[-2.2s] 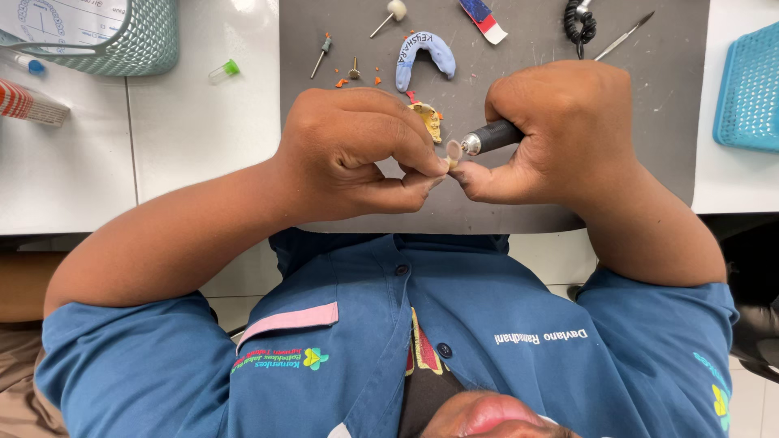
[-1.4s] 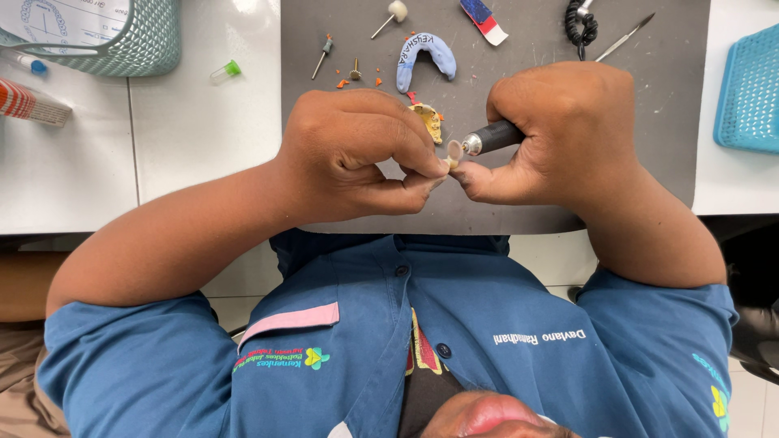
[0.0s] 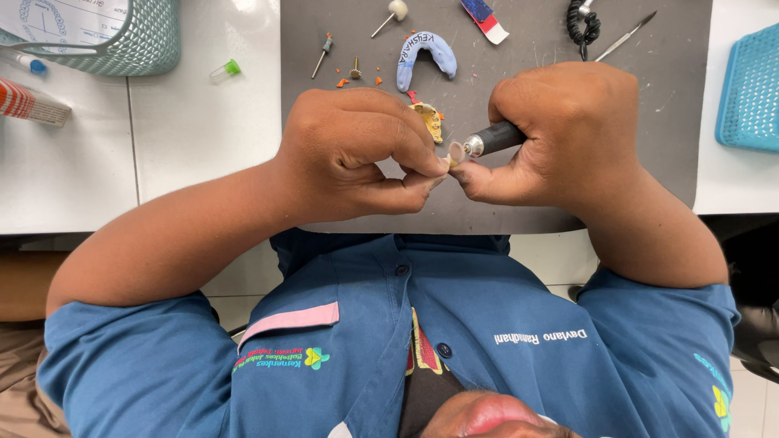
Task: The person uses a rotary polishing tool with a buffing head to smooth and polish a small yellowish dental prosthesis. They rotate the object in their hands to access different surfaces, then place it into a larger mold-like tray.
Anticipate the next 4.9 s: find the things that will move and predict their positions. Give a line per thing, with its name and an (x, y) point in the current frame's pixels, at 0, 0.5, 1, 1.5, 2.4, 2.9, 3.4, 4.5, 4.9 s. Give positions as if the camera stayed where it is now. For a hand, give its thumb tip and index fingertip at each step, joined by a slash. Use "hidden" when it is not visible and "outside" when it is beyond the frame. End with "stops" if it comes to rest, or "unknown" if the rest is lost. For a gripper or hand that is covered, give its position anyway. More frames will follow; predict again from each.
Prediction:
left hand: (436, 173)/(430, 165) (433, 178)/(428, 168) (434, 180)/(432, 176) stops

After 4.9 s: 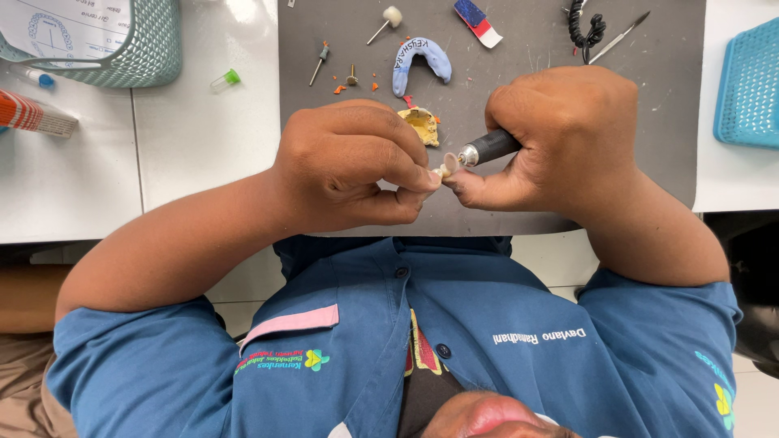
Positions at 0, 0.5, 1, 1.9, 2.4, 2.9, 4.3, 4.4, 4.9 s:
black rotary handpiece: (491, 146) (492, 148) (488, 148) (487, 144) (489, 148) (490, 148) (494, 149) (491, 150) (536, 186)
pinkish-brown disc bit: (450, 162) (451, 165) (448, 164) (446, 157) (447, 164) (449, 164) (453, 167) (451, 168) (538, 224)
left hand: (430, 188)/(424, 181) (426, 189)/(426, 183) (427, 189)/(428, 183) (430, 195)/(424, 189) (429, 198)/(424, 189) (431, 195)/(425, 189) (430, 194)/(424, 187) (431, 192)/(422, 186) (429, 206)/(432, 201)
right hand: (453, 163)/(511, 137) (455, 169)/(511, 139) (454, 171)/(508, 137) (453, 173)/(511, 138) (451, 177)/(506, 139) (452, 171)/(508, 138) (455, 167)/(513, 141) (453, 170)/(511, 140) (477, 196)/(476, 155)

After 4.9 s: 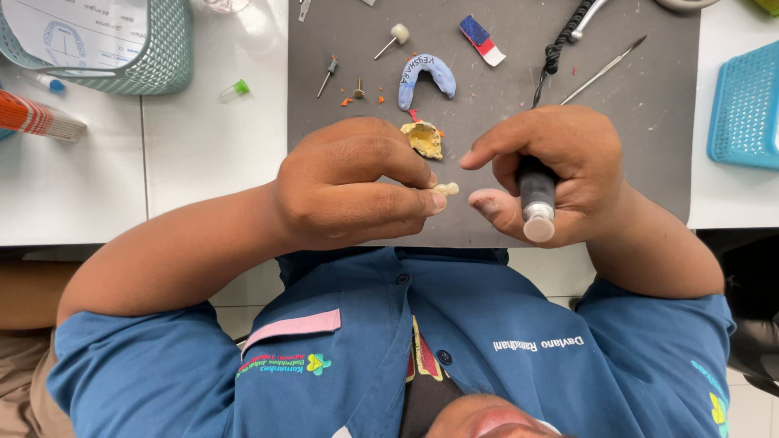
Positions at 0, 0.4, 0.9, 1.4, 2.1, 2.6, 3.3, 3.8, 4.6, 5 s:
black rotary handpiece: (537, 192) (523, 187) (513, 177) (552, 13) (396, 112) (384, 185) (459, 47) (536, 13) (466, 81) (463, 85)
small yellowish dental bridge: (446, 189) (446, 183) (444, 183) hidden hidden hidden (378, 118) stops
pinkish-brown disc bit: (538, 229) (531, 214) (513, 200) (442, 158) (340, 100) (333, 177) hidden hidden hidden hidden
yellowish disc bit with brass shank: (359, 91) (359, 91) (359, 91) (359, 91) (359, 91) (359, 91) (359, 91) (359, 79) (375, 84) (375, 83)
left hand: (432, 210)/(436, 204) (433, 193)/(433, 196) (439, 199)/(435, 196) (388, 131)/(382, 124) (461, 127)/(467, 37) (447, 217)/(492, 194) unknown
right hand: (479, 201)/(478, 161) (474, 191)/(460, 172) (459, 182)/(462, 175) (540, 45)/(540, 40) (429, 135)/(438, 100) (415, 205)/(385, 184) (446, 85)/(479, 75) (501, 30)/outside (445, 117)/(494, 63) (447, 122)/(494, 69)

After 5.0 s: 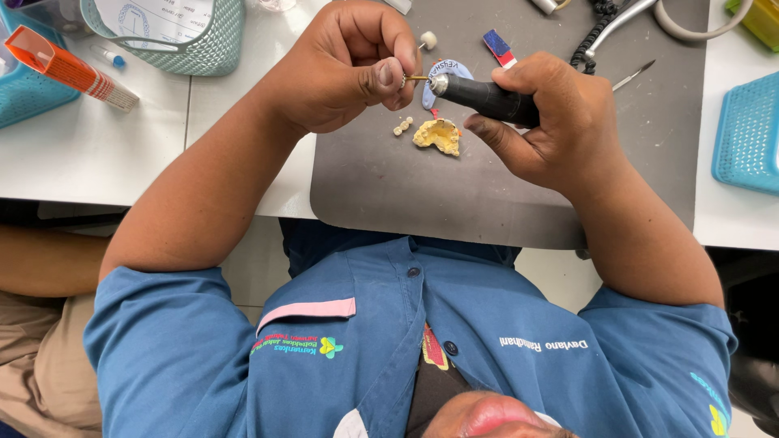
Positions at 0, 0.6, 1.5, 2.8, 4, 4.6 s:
black rotary handpiece: (482, 97) (480, 102) (472, 64) (552, 43) (508, 113) (564, 59)
small yellowish dental bridge: (403, 125) (403, 125) (403, 125) (413, 137) (466, 127) (461, 123)
yellowish disc bit with brass shank: (413, 78) (423, 87) (421, 39) hidden (493, 82) (573, 13)
left hand: (390, 77)/(396, 80) (406, 85)/(411, 83) (413, 52)/(420, 29) (401, 140)/(400, 131) (450, 132)/(459, 99) (445, 135)/(444, 119)
right hand: (466, 130)/(510, 84) (464, 129)/(504, 87) (466, 91)/(508, 55) (526, 32)/(543, 61) (463, 141)/(471, 126) (533, 96)/(528, 75)

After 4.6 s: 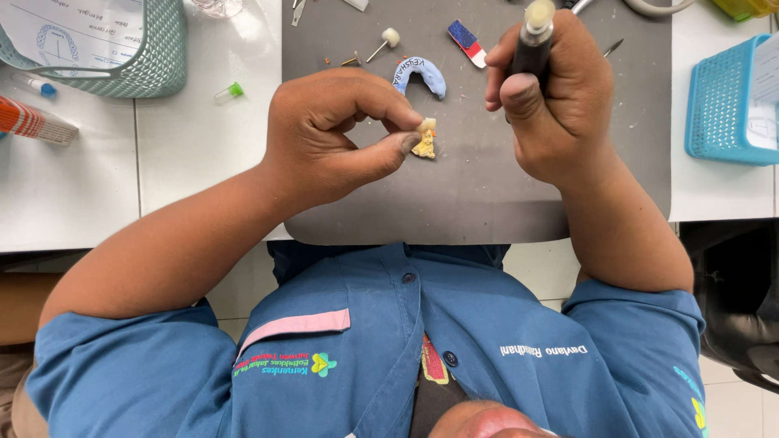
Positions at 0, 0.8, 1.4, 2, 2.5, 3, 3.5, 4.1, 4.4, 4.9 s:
black rotary handpiece: (532, 51) (486, 120) (471, 140) (465, 141) (467, 141) (472, 144) (473, 143) (468, 147) stops
small yellowish dental bridge: (426, 127) (433, 150) (430, 160) (429, 161) (428, 162) (430, 161) (429, 162) stops
yellowish disc bit with brass shank: (538, 13) (451, 127) (435, 153) (431, 153) (431, 153) (435, 158) (437, 157) (433, 161) stops
left hand: (411, 137)/(409, 121) (417, 157)/(413, 150) (415, 169)/(415, 161) (414, 173)/(414, 162) (413, 173)/(414, 163) (414, 173)/(414, 163) (414, 176)/(415, 164) (413, 175)/(413, 165) (415, 178)/(410, 168) (415, 180)/(412, 173)
right hand: (501, 95)/(496, 67) (426, 171)/(493, 116) (422, 164)/(492, 133) (423, 167)/(489, 132) (422, 166)/(489, 132) (425, 168)/(497, 136) stops

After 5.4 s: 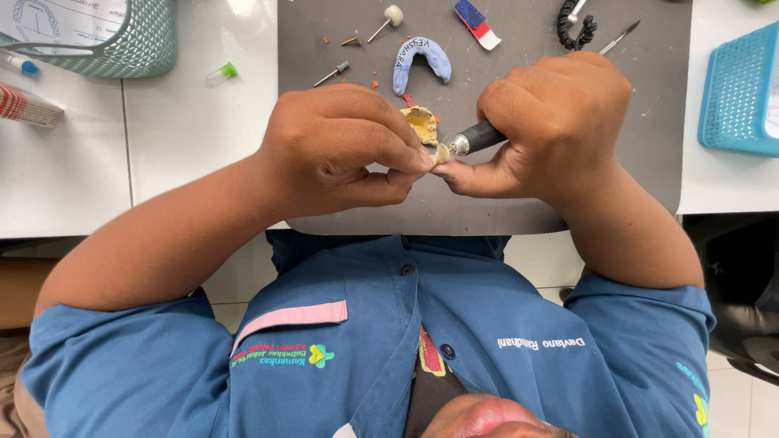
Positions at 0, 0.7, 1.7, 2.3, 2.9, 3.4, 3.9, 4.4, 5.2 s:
yellowish disc bit with brass shank: (442, 152) (442, 150) (440, 164) (439, 161) (441, 165) (442, 167) (439, 168) (440, 161) (452, 141)
left hand: (418, 170)/(414, 164) (417, 170)/(412, 165) (419, 186)/(422, 176) (420, 187)/(421, 177) (418, 183)/(415, 177) (418, 178)/(413, 175) (418, 175)/(412, 170) (416, 177)/(412, 170) (409, 162)/(405, 158)
right hand: (428, 159)/(509, 126) (429, 159)/(509, 126) (432, 163)/(509, 132) (430, 165)/(506, 133) (432, 166)/(509, 135) (429, 166)/(511, 135) (430, 163)/(508, 132) (428, 162)/(510, 129) (442, 143)/(521, 118)

